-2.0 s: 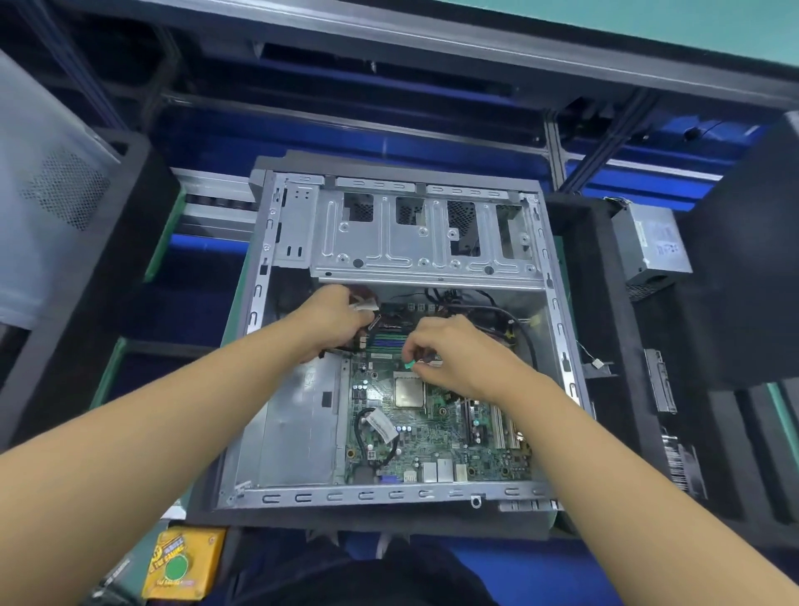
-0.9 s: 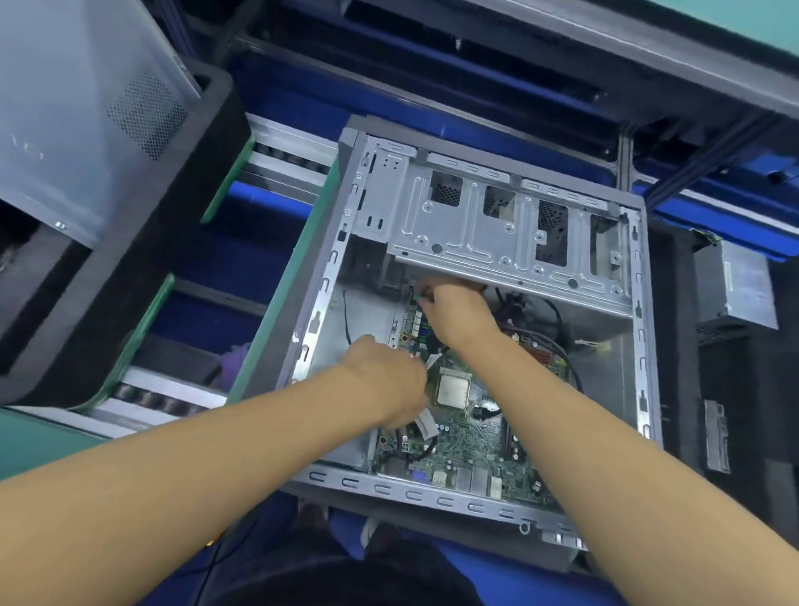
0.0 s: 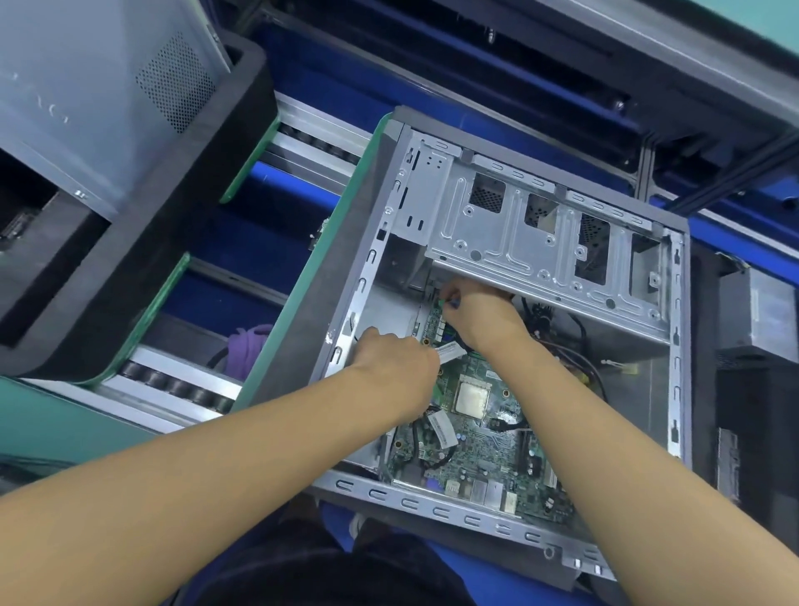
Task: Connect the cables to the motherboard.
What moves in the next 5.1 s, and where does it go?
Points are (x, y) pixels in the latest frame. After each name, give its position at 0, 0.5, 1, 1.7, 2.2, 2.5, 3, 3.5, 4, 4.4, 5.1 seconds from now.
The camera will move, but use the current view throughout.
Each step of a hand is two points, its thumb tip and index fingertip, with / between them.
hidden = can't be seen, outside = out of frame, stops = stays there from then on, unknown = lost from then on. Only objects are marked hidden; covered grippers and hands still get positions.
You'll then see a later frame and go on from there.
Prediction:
thin black cable with green connector: (441, 305) (437, 306) (434, 303) (428, 310) (407, 316) (394, 320) (373, 327) (492, 372) stops
black cable with white tag and black plug: (451, 352) (450, 351) (450, 350) (452, 348) (455, 347) (455, 350) (459, 351) (466, 323) (474, 296) (494, 309) (525, 328)
long black cable with gray tag: (587, 364) (587, 364) (587, 364) (587, 364) (587, 364) (587, 364) (587, 364) (587, 364) (587, 364) (559, 399) (559, 395)
left hand: (406, 366)/(413, 367) (408, 367)/(418, 365) (406, 367)/(416, 365) (405, 365)/(417, 365) (403, 365)/(417, 361) (405, 363)/(417, 367) (406, 357)/(408, 368) (448, 351)/(431, 364) (441, 290)/(455, 313) (445, 272)/(456, 279) (548, 305)/(525, 312)
right hand: (446, 303)/(441, 297) (445, 303)/(441, 296) (442, 302)/(441, 295) (441, 302)/(440, 300) (443, 299)/(445, 302) (440, 297)/(442, 287) (449, 302)/(447, 295) (465, 346)/(464, 327) (550, 381)/(529, 380) (594, 357)/(587, 354) (573, 348)/(563, 338)

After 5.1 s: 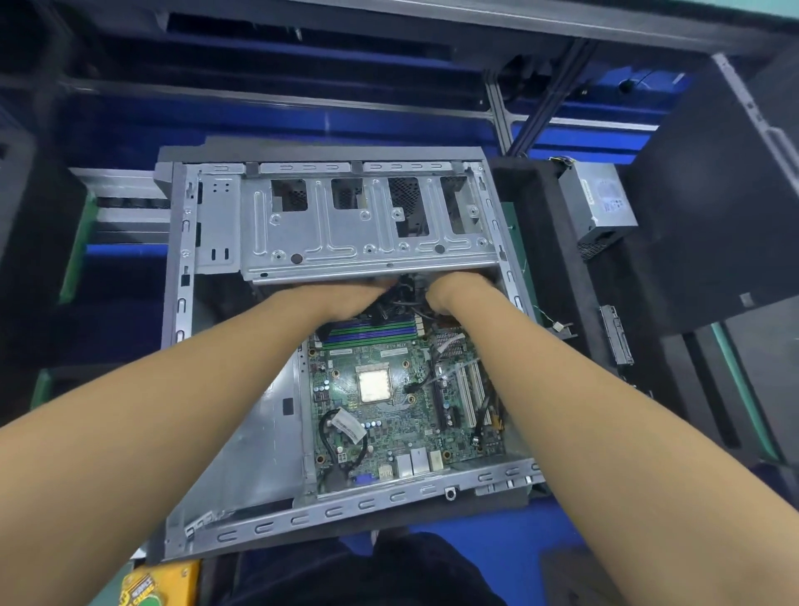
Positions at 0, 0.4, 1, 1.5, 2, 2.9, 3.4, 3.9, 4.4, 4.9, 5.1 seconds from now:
black cable with white tag and black plug: (397, 297) (405, 300) (402, 292) (392, 296) (354, 314) (328, 335) (358, 331) (392, 318) (401, 346) (410, 346) (403, 344)
long black cable with gray tag: (451, 342) (459, 348) (465, 351) (460, 352) (481, 342) stops
left hand: (398, 270)/(391, 283) (396, 310)/(380, 305) (380, 282)/(382, 272) (384, 283)/(384, 298) (369, 299)/(363, 327) (363, 296)/(367, 323) (356, 295)/(347, 305) (391, 337)/(379, 343) (407, 369)/(391, 343) (383, 336)/(386, 307) (391, 338)/(398, 296)
right hand: (444, 296)/(440, 290) (437, 291)/(434, 301) (445, 298)/(424, 304) (420, 284)/(406, 313) (389, 338)/(383, 338) (326, 354)/(322, 353) (355, 360)/(357, 351) (372, 343)/(402, 323) (407, 369)/(402, 349) (426, 385)/(405, 366) (425, 394)/(404, 363)

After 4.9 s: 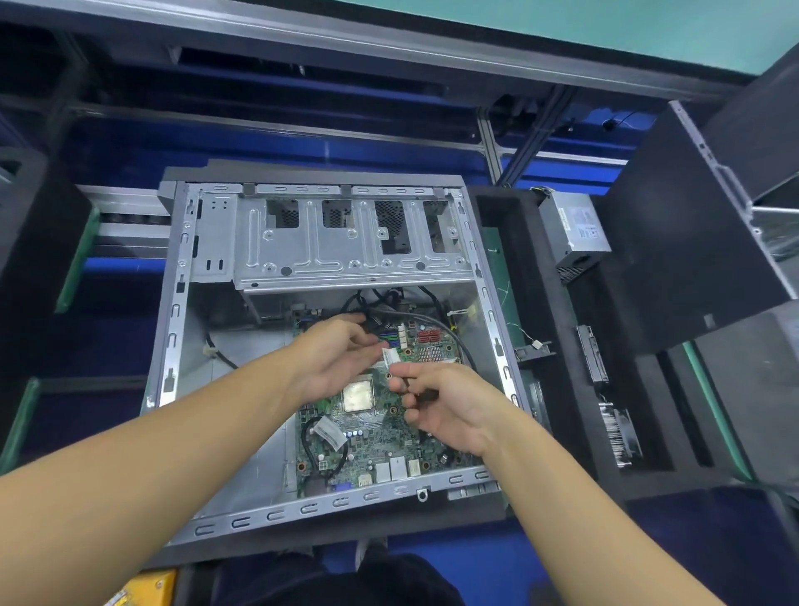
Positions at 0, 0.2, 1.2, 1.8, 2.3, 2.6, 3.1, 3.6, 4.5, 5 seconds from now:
black cable with white tag and black plug: (391, 357) (384, 355) (384, 312) (362, 305) (370, 307) (370, 304) (387, 317) (399, 304) hidden hidden
long black cable with gray tag: (459, 346) (459, 346) (459, 346) (459, 346) (459, 346) (416, 306) (424, 308) hidden hidden hidden
left hand: (366, 347)/(370, 320) (373, 349)/(382, 310) (413, 355)/(420, 337) (393, 347)/(388, 337) (388, 340)/(399, 340) (400, 339)/(396, 339) (404, 339)/(404, 333) (401, 336)/(405, 344) (390, 319)/(396, 328) unknown
right hand: (405, 395)/(385, 376) (404, 402)/(384, 373) (409, 332)/(400, 345) (418, 367)/(412, 346) (408, 352)/(403, 332) (421, 317)/(420, 304) (435, 321)/(439, 310) (417, 317)/(434, 312) (409, 300)/(407, 296) unknown

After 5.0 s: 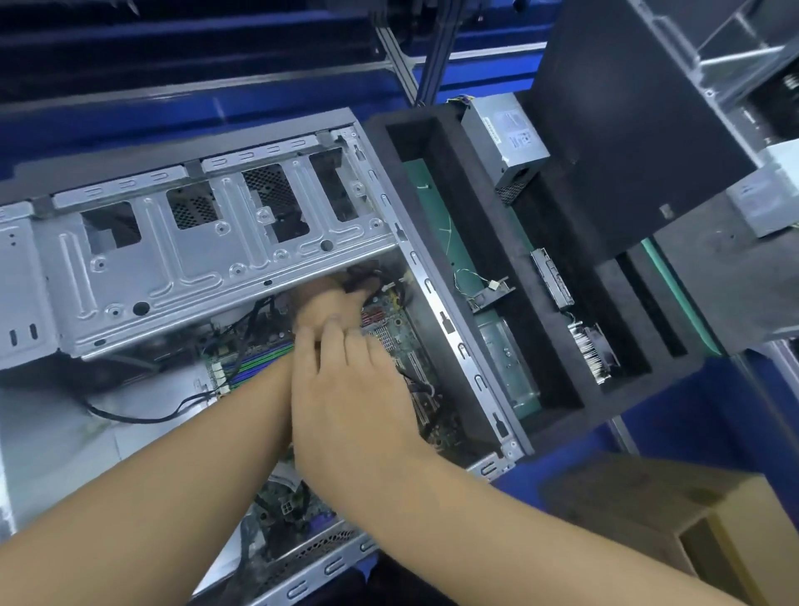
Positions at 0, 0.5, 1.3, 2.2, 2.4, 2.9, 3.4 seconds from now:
long black cable with gray tag: hidden (413, 333) (425, 317) (420, 326) stops

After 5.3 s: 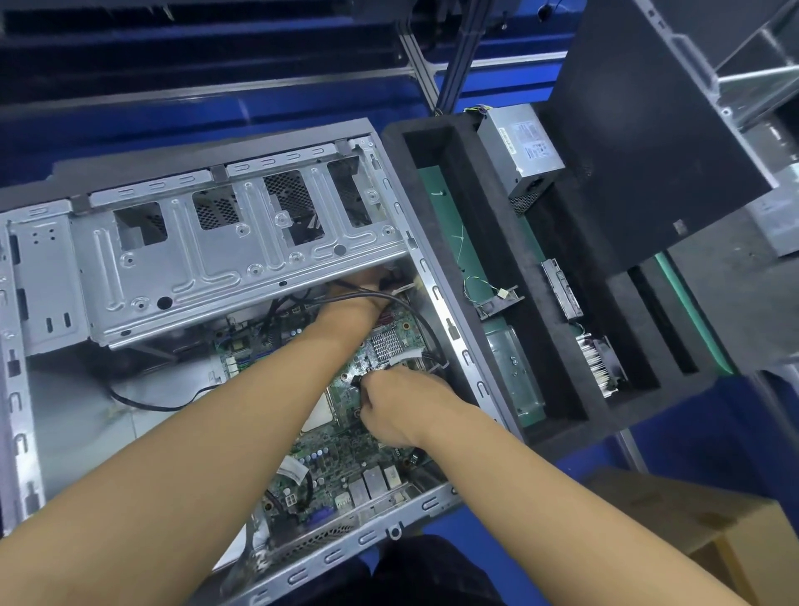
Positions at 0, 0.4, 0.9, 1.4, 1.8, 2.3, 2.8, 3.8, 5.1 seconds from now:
black cable with white tag and black plug: (395, 290) (373, 309) (298, 320) (298, 320) (298, 320) (298, 320) (298, 320) hidden hidden
long black cable with gray tag: (427, 337) (429, 333) (401, 317) (424, 314) (419, 346) (419, 346) (419, 346) (389, 294) (402, 369)
short looped black cable with white label: (293, 471) (293, 471) (293, 471) (293, 471) (273, 482) (255, 500) (252, 499) (259, 489) (259, 489)
left hand: (372, 293)/(369, 314) (384, 308)/(366, 323) (255, 325)/(262, 326) (269, 394)/(297, 354) (272, 485)/(267, 477) (250, 496)/(253, 483) (258, 487)/(256, 475) (361, 322)/(325, 288) (253, 341)/(251, 354)
right hand: (369, 400)/(378, 405) (368, 384)/(369, 393) (372, 383)/(391, 335) (410, 379)/(373, 381) (439, 411)/(422, 407) (446, 398)/(441, 395) (438, 397)/(423, 388) (403, 347)/(387, 330) (437, 321)/(428, 254)

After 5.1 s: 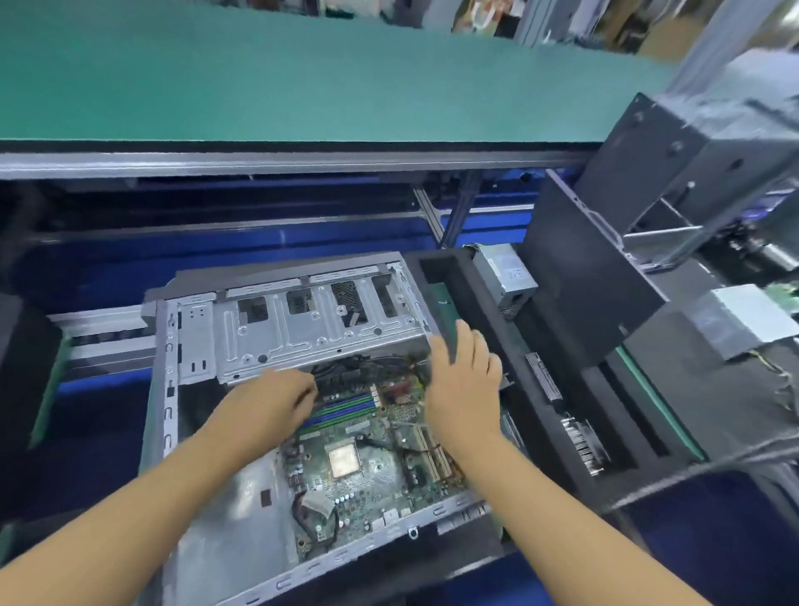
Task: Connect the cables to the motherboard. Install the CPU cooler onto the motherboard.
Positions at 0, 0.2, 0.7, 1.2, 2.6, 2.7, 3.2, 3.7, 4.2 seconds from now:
CPU cooler with fan and finned heatsink: (584, 445) (584, 445) (584, 445) (584, 445) (603, 418) (599, 412) (543, 340) (379, 397) (348, 404)
left hand: (313, 392)/(310, 403) (300, 393)/(306, 382) (353, 357)/(359, 352) (506, 354)/(512, 358) (557, 389)/(548, 379) (575, 382)/(556, 368) (547, 318)/(556, 334) (370, 405)/(378, 375) (364, 455)/(333, 366)
right hand: (442, 385)/(435, 337) (459, 394)/(458, 330) (430, 364)/(448, 330) (591, 385)/(572, 382) (620, 445)/(585, 375) (615, 434)/(582, 369) (545, 360)/(537, 278) (389, 435)/(379, 332) (352, 446)/(350, 356)

